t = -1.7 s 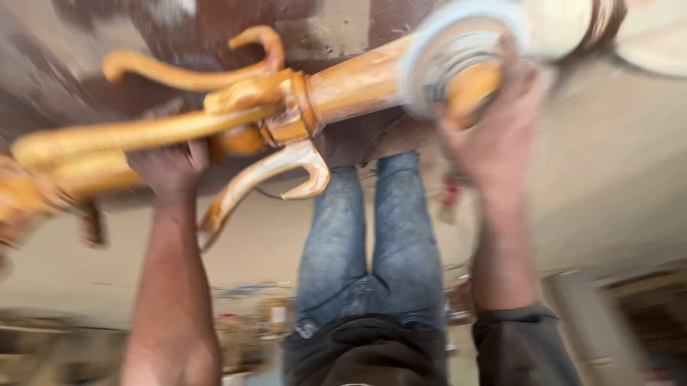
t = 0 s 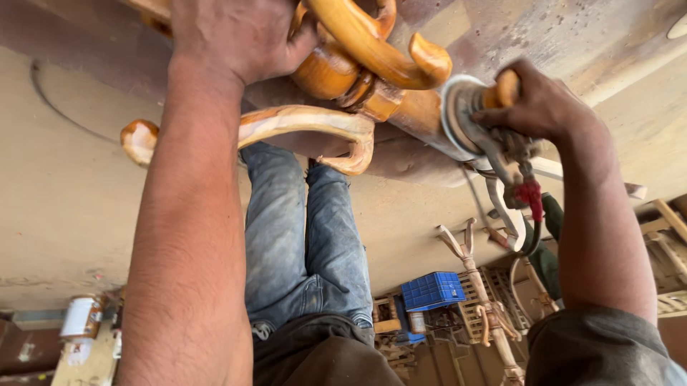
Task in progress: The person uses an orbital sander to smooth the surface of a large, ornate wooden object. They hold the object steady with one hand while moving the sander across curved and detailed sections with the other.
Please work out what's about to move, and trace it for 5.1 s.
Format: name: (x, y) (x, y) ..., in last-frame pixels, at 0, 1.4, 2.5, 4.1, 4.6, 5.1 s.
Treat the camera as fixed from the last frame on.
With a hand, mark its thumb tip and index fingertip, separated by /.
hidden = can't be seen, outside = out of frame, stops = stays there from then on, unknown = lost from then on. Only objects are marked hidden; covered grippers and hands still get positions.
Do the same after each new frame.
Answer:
orbital sander with orange top: (483, 113) (430, 111) (455, 107) hidden hidden (421, 108)
right hand: (480, 120)/(503, 83) (403, 118)/(465, 104) (450, 122)/(493, 79) unknown

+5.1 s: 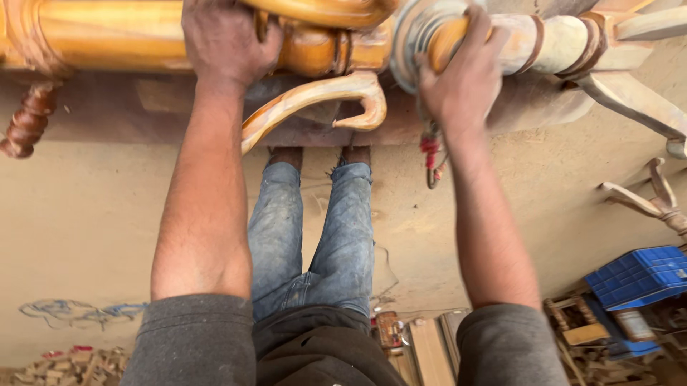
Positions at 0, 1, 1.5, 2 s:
orbital sander with orange top: (438, 43) (449, 21) (461, 8) (434, 60)
right hand: (420, 55)/(479, 9) (429, 40)/outside (440, 18)/outside (414, 73)/(466, 58)

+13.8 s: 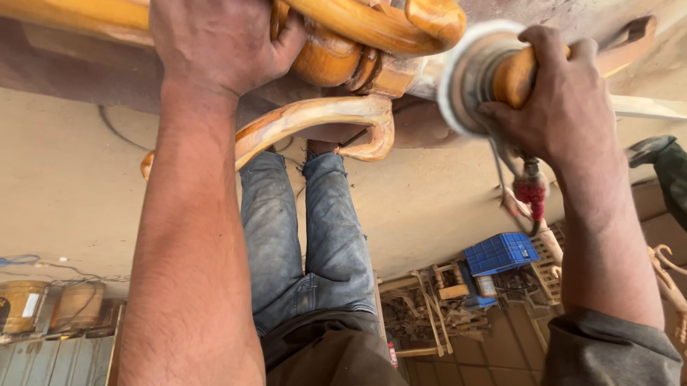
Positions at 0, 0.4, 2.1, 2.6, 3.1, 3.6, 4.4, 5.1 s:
orbital sander with orange top: (499, 80) (497, 94) (497, 109) (464, 105) (465, 115) (416, 115) (427, 118) (395, 120)
ornate wooden coat stand: (325, 59) (326, 60) hidden hidden hidden (271, 22) (253, 13) (240, 14)
right hand: (492, 118)/(535, 44) (487, 131)/(533, 66) (473, 127)/(534, 103) (452, 117)/(509, 95) (433, 122)/(492, 120) (394, 107)/(436, 137) (399, 102)/(445, 140) (373, 107)/(406, 145)

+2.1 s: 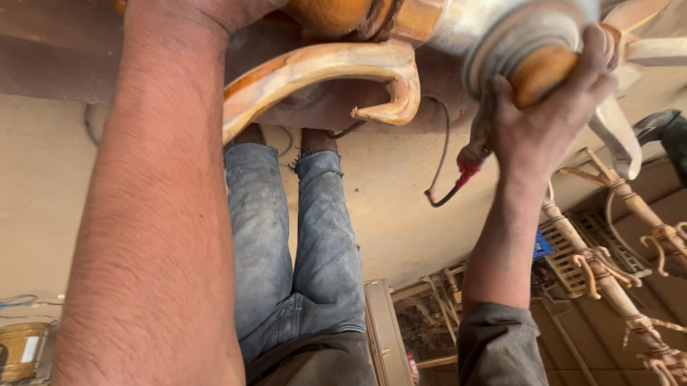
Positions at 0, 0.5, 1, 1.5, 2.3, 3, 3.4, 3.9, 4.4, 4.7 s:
orbital sander with orange top: (531, 62) (492, 62) (492, 76) (433, 85) (447, 85) (409, 93) (403, 102) (401, 92) (398, 110) (393, 100)
right hand: (500, 91)/(582, 43) (476, 82)/(550, 38) (453, 91)/(527, 75) (406, 80)/(458, 108) (413, 71)/(470, 109) (383, 79)/(424, 122) (400, 97)/(409, 133) (371, 85)/(409, 120) (383, 94)/(405, 133) (378, 90)/(404, 128)

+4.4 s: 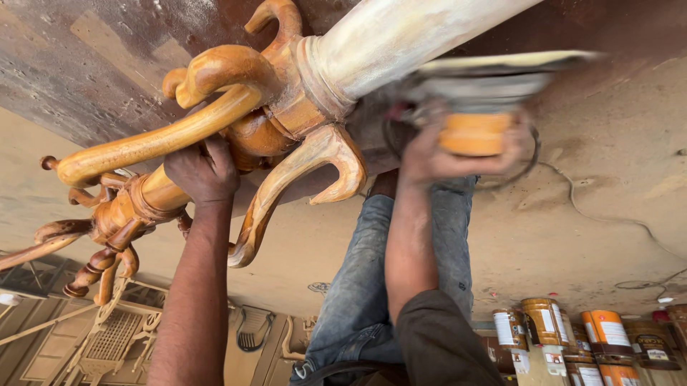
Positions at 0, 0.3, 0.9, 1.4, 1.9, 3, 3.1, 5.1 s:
orbital sander with orange top: (478, 107) (471, 96) (442, 103) (445, 98) (444, 100) (467, 95) (480, 95) hidden
ornate wooden coat stand: (258, 134) (256, 134) (254, 129) (250, 125) (252, 123) (253, 121) (254, 121) hidden
left hand: (211, 127)/(206, 104) (212, 127)/(206, 107) (209, 123)/(209, 116) (204, 121)/(205, 122) stops
right hand: (441, 105)/(513, 126) (438, 102)/(519, 116) (407, 113)/(487, 120) (403, 106)/(482, 120) (413, 102)/(496, 117) (433, 94)/(519, 111) (438, 93)/(524, 112) unknown

